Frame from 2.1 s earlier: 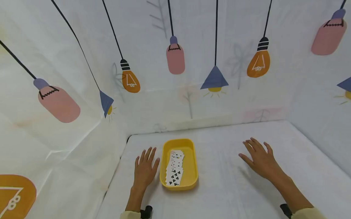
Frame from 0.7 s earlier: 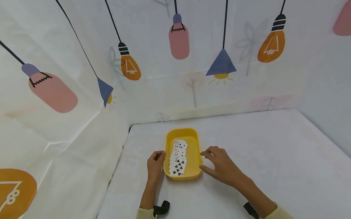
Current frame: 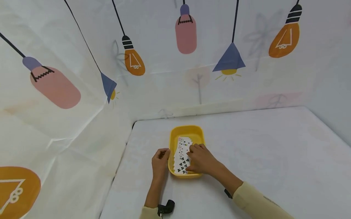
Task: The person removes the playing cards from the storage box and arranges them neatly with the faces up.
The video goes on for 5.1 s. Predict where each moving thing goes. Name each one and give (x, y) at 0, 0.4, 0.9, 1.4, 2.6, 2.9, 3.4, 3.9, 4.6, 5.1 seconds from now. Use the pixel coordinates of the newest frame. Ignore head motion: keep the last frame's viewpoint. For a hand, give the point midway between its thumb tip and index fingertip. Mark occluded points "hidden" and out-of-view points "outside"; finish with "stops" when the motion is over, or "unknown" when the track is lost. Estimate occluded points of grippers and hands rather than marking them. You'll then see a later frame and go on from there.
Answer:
eight of clubs playing card: (183, 165) (182, 165) (182, 165) (183, 164) (198, 140) (204, 134) (210, 132) (211, 136) (209, 140) (207, 139)
right hand: (188, 166) (189, 169) (188, 168) (187, 166) (201, 142) (209, 137) (216, 135) (216, 138) (214, 143) (213, 140)

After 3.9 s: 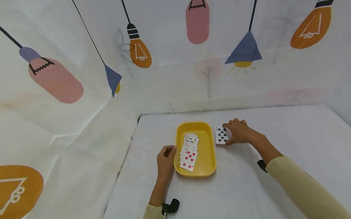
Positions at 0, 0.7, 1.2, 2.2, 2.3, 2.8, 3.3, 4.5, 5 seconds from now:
seven of hearts playing card: (189, 161) (189, 161) (189, 161) (189, 161) (189, 161) (188, 159) (187, 160) (194, 149) (201, 143)
right hand: (226, 137) (223, 142) (223, 139) (201, 152) (199, 154) (193, 162) (192, 165) (198, 153) (206, 147)

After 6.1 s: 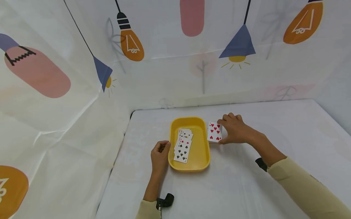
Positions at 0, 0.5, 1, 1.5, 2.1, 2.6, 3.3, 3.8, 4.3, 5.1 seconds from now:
seven of hearts playing card: (215, 132) (224, 131) (229, 132) stops
right hand: (220, 135) (229, 134) (234, 135) (234, 136) (233, 137) (233, 137) (219, 136) (205, 143) (193, 150) (186, 155)

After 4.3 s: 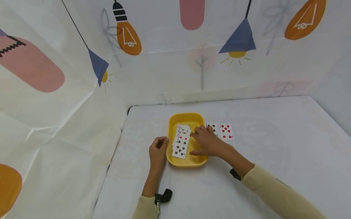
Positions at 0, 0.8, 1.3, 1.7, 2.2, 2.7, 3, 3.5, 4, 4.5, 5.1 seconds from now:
seven of spades playing card: (180, 148) (179, 148) (180, 148) (180, 148) (183, 143) (190, 138) (194, 135) (205, 132) (215, 130) (225, 129) (233, 130)
right hand: (191, 147) (184, 152) (185, 153) (185, 152) (188, 148) (195, 142) (199, 139) (210, 135) (221, 133) (232, 132) (240, 132)

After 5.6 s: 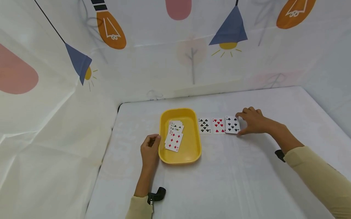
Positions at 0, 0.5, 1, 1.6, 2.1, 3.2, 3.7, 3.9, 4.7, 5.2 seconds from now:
right hand: (239, 127) (242, 127) (241, 127) (235, 125) (218, 130) (186, 142) (181, 143) stops

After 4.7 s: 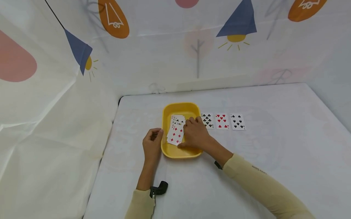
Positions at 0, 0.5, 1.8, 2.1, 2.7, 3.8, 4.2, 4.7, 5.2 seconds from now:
six of diamonds playing card: (176, 135) (176, 135) (186, 130) (191, 127) (207, 121) (234, 117) (243, 117) (251, 117) (256, 119)
right hand: (183, 141) (183, 141) (193, 133) (198, 130) (214, 125) (243, 120) (252, 120) (259, 120) (265, 122)

